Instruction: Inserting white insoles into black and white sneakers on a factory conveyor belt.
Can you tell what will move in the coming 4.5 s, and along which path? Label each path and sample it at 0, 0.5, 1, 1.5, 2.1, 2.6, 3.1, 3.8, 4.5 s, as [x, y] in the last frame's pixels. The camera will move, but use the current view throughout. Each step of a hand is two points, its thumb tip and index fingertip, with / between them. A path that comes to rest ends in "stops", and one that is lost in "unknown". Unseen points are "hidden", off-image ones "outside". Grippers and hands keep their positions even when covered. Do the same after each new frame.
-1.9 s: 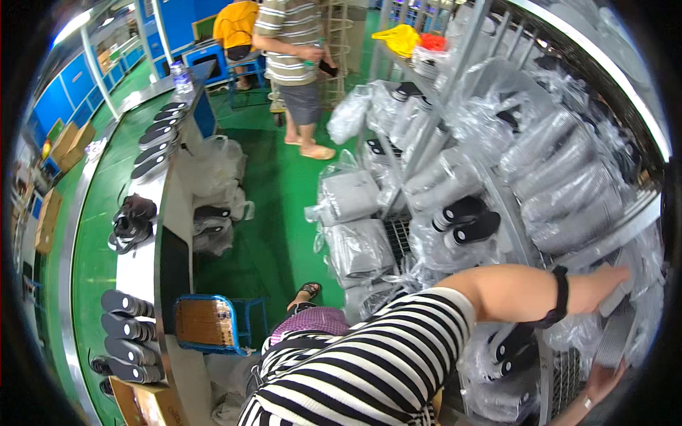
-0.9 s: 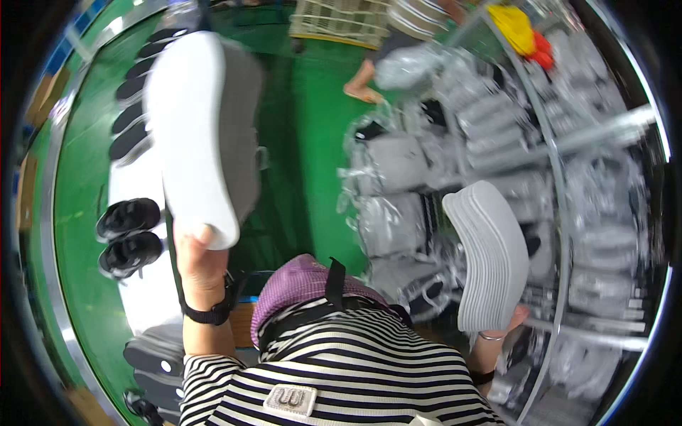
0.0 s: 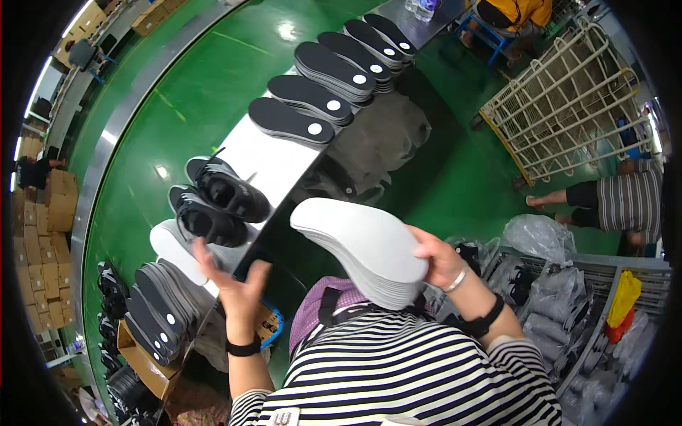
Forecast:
stack of grey-and-black insoles: [181, 252] [181, 252] [181, 252] [196, 256] [202, 245] [192, 254] [149, 244] [310, 124] [272, 128]
stack of grey-and-black insoles: [364, 247] [301, 197] [320, 76] [307, 86] [300, 83] stops
left hand: [259, 267]/[205, 249] [318, 219]/[312, 190] [172, 220]/[156, 213] [203, 264]/[197, 264] [209, 245]/[205, 237] [200, 251]/[179, 261] [155, 266]/[161, 241] [317, 148]/[298, 133] [276, 118]/[279, 121]
right hand: [415, 250]/[387, 229] [356, 234]/[352, 175] [340, 81]/[333, 84] [318, 92]/[333, 90] [325, 132]/[318, 114] [317, 150]/[309, 134] [271, 168]/[262, 164] [299, 117]/[302, 110] [412, 199]/[416, 203]

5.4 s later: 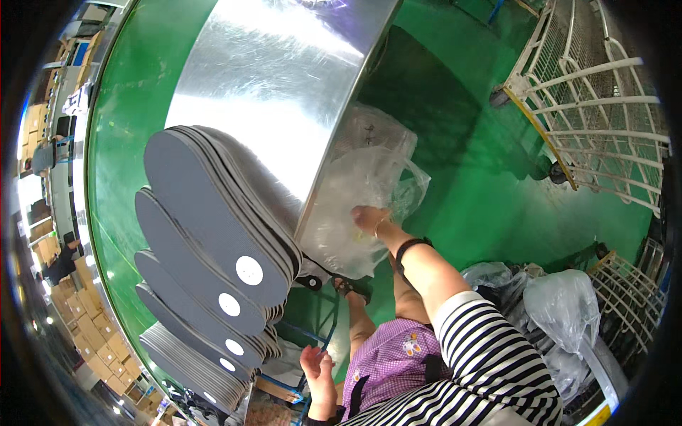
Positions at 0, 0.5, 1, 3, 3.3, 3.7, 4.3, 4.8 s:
empty clear plastic bag: [362, 208] [392, 285] [377, 330] [349, 299] [332, 249] [328, 216] [348, 227] [348, 227]
clear plastic bag of grey insoles: hidden hidden [374, 302] [438, 297] [432, 307] [438, 308] [438, 318] [416, 421]
left hand: [325, 358]/[309, 347] [374, 367]/[378, 347] [369, 378]/[370, 370] [321, 324]/[315, 314] [297, 277]/[297, 268] [310, 230]/[317, 220] [388, 301]/[385, 287] [423, 411]/[440, 411]
right hand: [354, 228]/[350, 213] [355, 398]/[356, 399] [378, 248]/[373, 249] [460, 314]/[464, 321] [457, 320]/[462, 328] [459, 328]/[463, 338] [446, 337]/[446, 333] outside

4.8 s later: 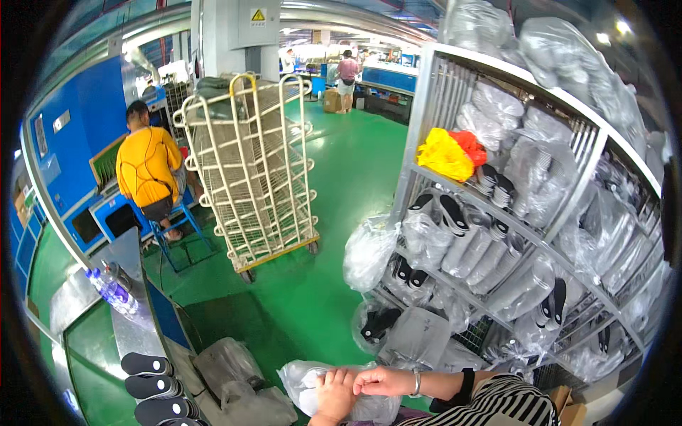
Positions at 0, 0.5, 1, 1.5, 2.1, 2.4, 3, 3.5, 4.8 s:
clear plastic bag of grey insoles: [336, 391] [454, 398] [485, 392] [495, 412] [540, 392] [555, 395] [562, 402] stops
left hand: [356, 386]/[352, 371] [434, 399]/[429, 388] [485, 381]/[477, 371] [506, 398]/[502, 393] [537, 389]/[531, 384] [553, 395]/[547, 391] [549, 409]/[546, 404] [551, 408]/[549, 403] [558, 412]/[558, 406]
right hand: [359, 392]/[354, 394] [475, 358]/[470, 354] [493, 374]/[496, 368] [518, 389]/[516, 396] [577, 369]/[574, 363] [601, 370]/[598, 366] [562, 416]/[561, 415] [559, 408]/[562, 402] [578, 405]/[571, 407]

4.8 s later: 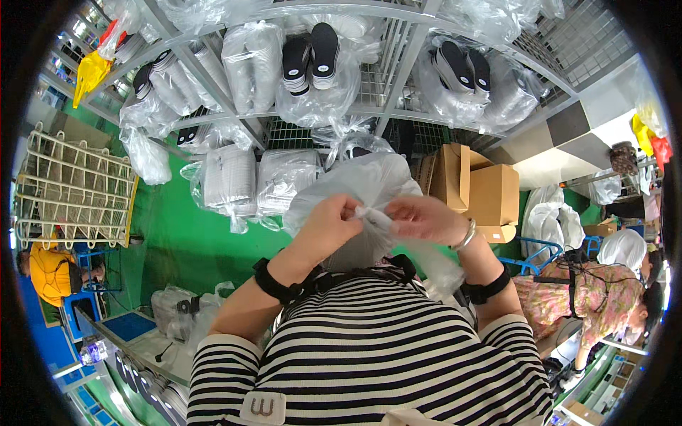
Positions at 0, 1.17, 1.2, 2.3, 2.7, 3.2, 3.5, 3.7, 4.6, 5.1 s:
clear plastic bag of grey insoles: [357, 208] [353, 214] [353, 214] [360, 217] [359, 222] [323, 225] [302, 222] [295, 216] [297, 219] [320, 199]
left hand: [358, 224]/[358, 211] [350, 222]/[355, 213] [350, 222]/[354, 212] [352, 225]/[357, 217] [344, 226]/[350, 223] [307, 238]/[308, 234] [240, 231]/[239, 223] [244, 244]/[236, 243] [210, 295]/[216, 284] [238, 280]/[236, 267]
right hand: [396, 211]/[390, 211] [362, 208]/[365, 218] [363, 205]/[367, 215] [382, 205]/[392, 205] [405, 213]/[399, 213] [359, 226]/[357, 211] [369, 173]/[367, 180] [365, 129]/[359, 143] [544, 213]/[518, 186] [553, 206]/[529, 184]

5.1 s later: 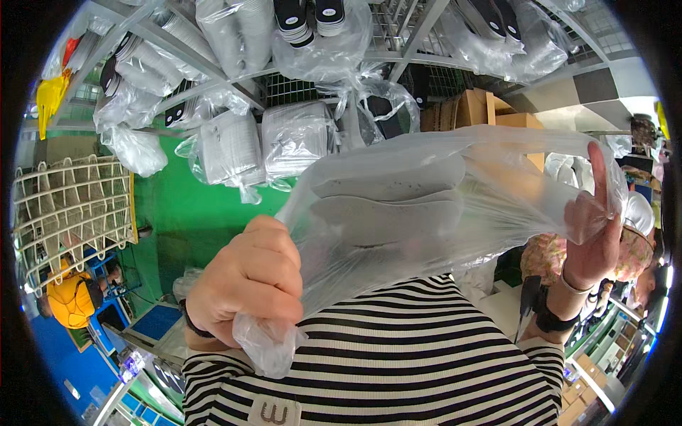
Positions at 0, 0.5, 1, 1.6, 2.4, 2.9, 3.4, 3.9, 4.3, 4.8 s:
clear plastic bag of grey insoles: [389, 213] [562, 331] [526, 250] [631, 153] hidden hidden hidden hidden hidden hidden
left hand: [301, 337]/[292, 318] [355, 267]/[361, 183] [496, 132]/[495, 138] [603, 134]/[602, 92] [589, 69]/[589, 16] [580, 17]/outside outside [564, 10]/outside unknown
right hand: [617, 218]/[602, 190] [539, 265]/[542, 233] [410, 231]/[485, 133] [609, 111]/[613, 95] unknown

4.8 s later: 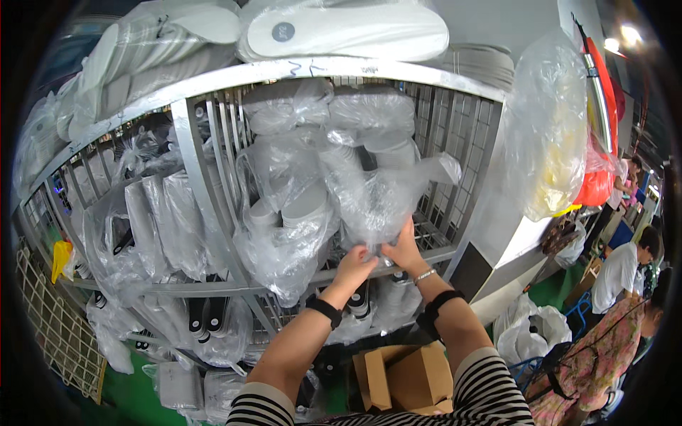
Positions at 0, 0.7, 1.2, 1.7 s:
left hand: [375, 259]/[363, 247] [367, 270]/[342, 247] [321, 378]/[312, 368] [316, 413]/[311, 409]
right hand: [382, 244]/[407, 208] [377, 245]/[415, 214] [381, 275]/[406, 251] [339, 413]/[332, 414]

